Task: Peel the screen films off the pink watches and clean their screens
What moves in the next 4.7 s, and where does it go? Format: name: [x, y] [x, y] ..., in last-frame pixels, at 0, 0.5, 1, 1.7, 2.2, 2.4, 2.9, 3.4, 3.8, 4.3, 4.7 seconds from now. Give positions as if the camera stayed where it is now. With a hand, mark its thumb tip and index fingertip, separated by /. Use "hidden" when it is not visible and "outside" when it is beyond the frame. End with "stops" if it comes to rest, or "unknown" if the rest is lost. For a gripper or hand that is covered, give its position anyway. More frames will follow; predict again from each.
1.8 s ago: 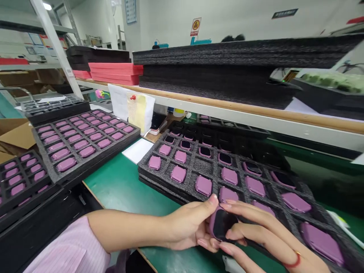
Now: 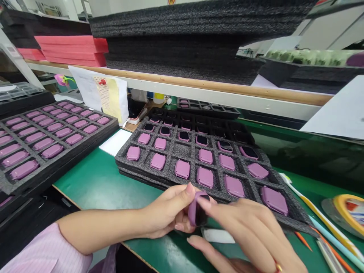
pink smartwatch: [197, 209] [197, 214] [187, 146] [181, 149] stops
stack of pink smartwatches: hidden hidden hidden hidden hidden hidden [182, 131] [237, 139] [246, 145] [246, 139] [200, 193]
left hand: [197, 182]/[213, 210] [197, 177]/[208, 203] [197, 177]/[194, 206] [215, 207]/[205, 237] [228, 240]/[209, 256] [228, 247]/[209, 255] [231, 245]/[208, 250] [226, 231]/[205, 236] [228, 239]/[206, 243] [220, 216]/[206, 232] [183, 168]/[204, 178]

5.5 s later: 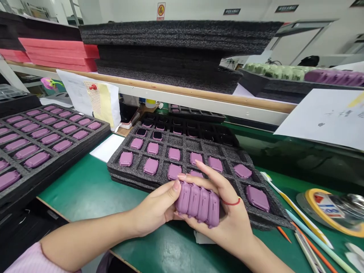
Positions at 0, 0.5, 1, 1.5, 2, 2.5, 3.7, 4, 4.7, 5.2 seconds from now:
stack of pink smartwatches: [197, 203] [198, 206] [191, 208] [191, 209] [186, 207] [187, 212] [194, 208] [195, 209] [192, 212] [188, 210]
left hand: [185, 180]/[195, 189] [186, 181]/[197, 189] [210, 239]/[207, 200] [211, 249]/[207, 200] [212, 242]/[206, 199] [211, 246]/[203, 202] [214, 239]/[207, 191] [200, 221]/[195, 174] [195, 213]/[192, 179] [207, 231]/[196, 185]
right hand: [181, 205]/[197, 163] [182, 207]/[197, 164] [177, 217]/[192, 164] [174, 221]/[192, 165] [177, 212]/[188, 170] [219, 174]/[192, 172] [179, 222]/[196, 165] [178, 212]/[200, 164] [179, 211]/[188, 174] [175, 213]/[192, 169]

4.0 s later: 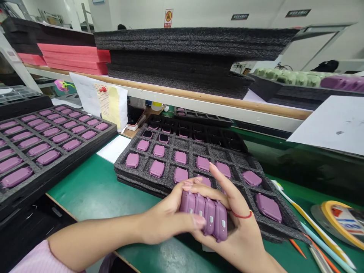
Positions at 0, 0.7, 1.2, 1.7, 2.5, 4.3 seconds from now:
stack of pink smartwatches: [204, 214] [201, 217] [197, 215] [196, 220] [202, 219] [180, 207]
left hand: [210, 226]/[203, 178] [204, 219]/[200, 183] [217, 237]/[204, 190] [221, 260]/[208, 202] [211, 240]/[216, 196] [189, 202]/[199, 194]
right hand: [186, 217]/[211, 168] [187, 216]/[198, 178] [182, 217]/[203, 173] [239, 191]/[212, 164] [181, 231]/[190, 169] [200, 237]/[195, 216]

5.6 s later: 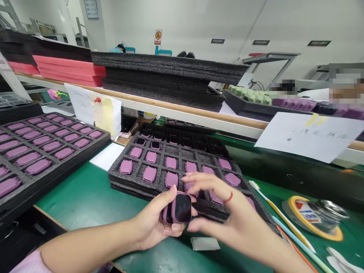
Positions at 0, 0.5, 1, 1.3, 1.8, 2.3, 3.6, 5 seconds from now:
stack of pink smartwatches: [174, 211] [172, 207] [169, 210] [168, 211] [169, 201] [181, 235] [170, 239] [181, 253]
pink smartwatch: [182, 208] [180, 205] [181, 208] [181, 209] [181, 211] [197, 257] [183, 252] [192, 258]
orange plastic stick: [298, 250] [298, 250] [298, 250] [298, 250] [298, 250] [300, 240] [331, 252] outside
clear screen film: hidden [197, 186] [201, 172] [202, 174] [181, 195] hidden hidden hidden
left hand: [178, 183]/[191, 203] [175, 181]/[190, 199] [175, 182]/[195, 202] [176, 184]/[195, 203] [190, 202]/[187, 199] [207, 257]/[198, 241] [179, 244]/[182, 243] [185, 269]/[198, 246]
right hand: [188, 212]/[190, 190] [203, 189]/[203, 197] [212, 190]/[209, 184] [223, 192]/[212, 183] [206, 230]/[183, 217] [280, 218]/[274, 216] [325, 253]/[316, 229] [310, 255]/[287, 247]

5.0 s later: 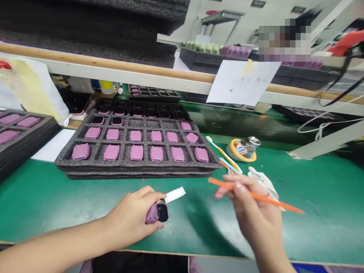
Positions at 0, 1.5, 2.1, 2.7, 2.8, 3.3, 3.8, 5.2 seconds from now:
stack of pink smartwatches: [153, 213] [155, 218] [156, 220] [157, 219] [157, 220] [156, 219] [157, 224] [116, 189]
pink smartwatch: [162, 212] [162, 210] [162, 210] [162, 210] [163, 210] [163, 210] [165, 213] [136, 179]
orange plastic stick: [256, 196] [188, 243] [179, 241] [175, 237] [176, 238] [198, 237] [225, 170] [225, 170]
left hand: [157, 223]/[166, 202] [159, 222]/[158, 205] [160, 221]/[156, 206] [160, 221]/[156, 206] [160, 221]/[156, 207] [159, 221]/[159, 204] [161, 221]/[169, 201] [121, 165]/[146, 174]
right hand: [236, 177]/[224, 177] [179, 229]/[181, 238] [174, 231]/[174, 238] [173, 231]/[172, 238] [174, 229]/[173, 238] [195, 227]/[183, 207] [178, 210]/[170, 188] [155, 153]/[152, 152]

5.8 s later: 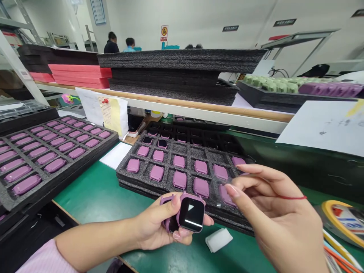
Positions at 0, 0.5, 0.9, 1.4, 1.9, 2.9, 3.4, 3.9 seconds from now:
stack of pink smartwatches: [170, 213] [171, 217] [172, 214] [168, 211] [177, 208] [184, 213] [184, 213] [181, 211]
pink smartwatch: [191, 213] [192, 218] [188, 219] [189, 212] [216, 157] [212, 158] stops
clear screen film: [222, 194] [192, 222] hidden hidden hidden hidden hidden hidden
clear screen film: hidden hidden hidden hidden hidden [214, 175] [200, 192] [186, 210]
left hand: [180, 195]/[200, 208] [182, 203]/[198, 215] [187, 204]/[190, 209] [182, 191]/[190, 201] [184, 189]/[193, 203] [180, 185]/[205, 208] [180, 184]/[203, 214] [180, 185]/[198, 210]
right hand: [225, 183]/[235, 169] [202, 217]/[207, 200] [182, 226]/[182, 195] [189, 217]/[187, 192] [217, 154]/[213, 149] [233, 189]/[234, 190] unknown

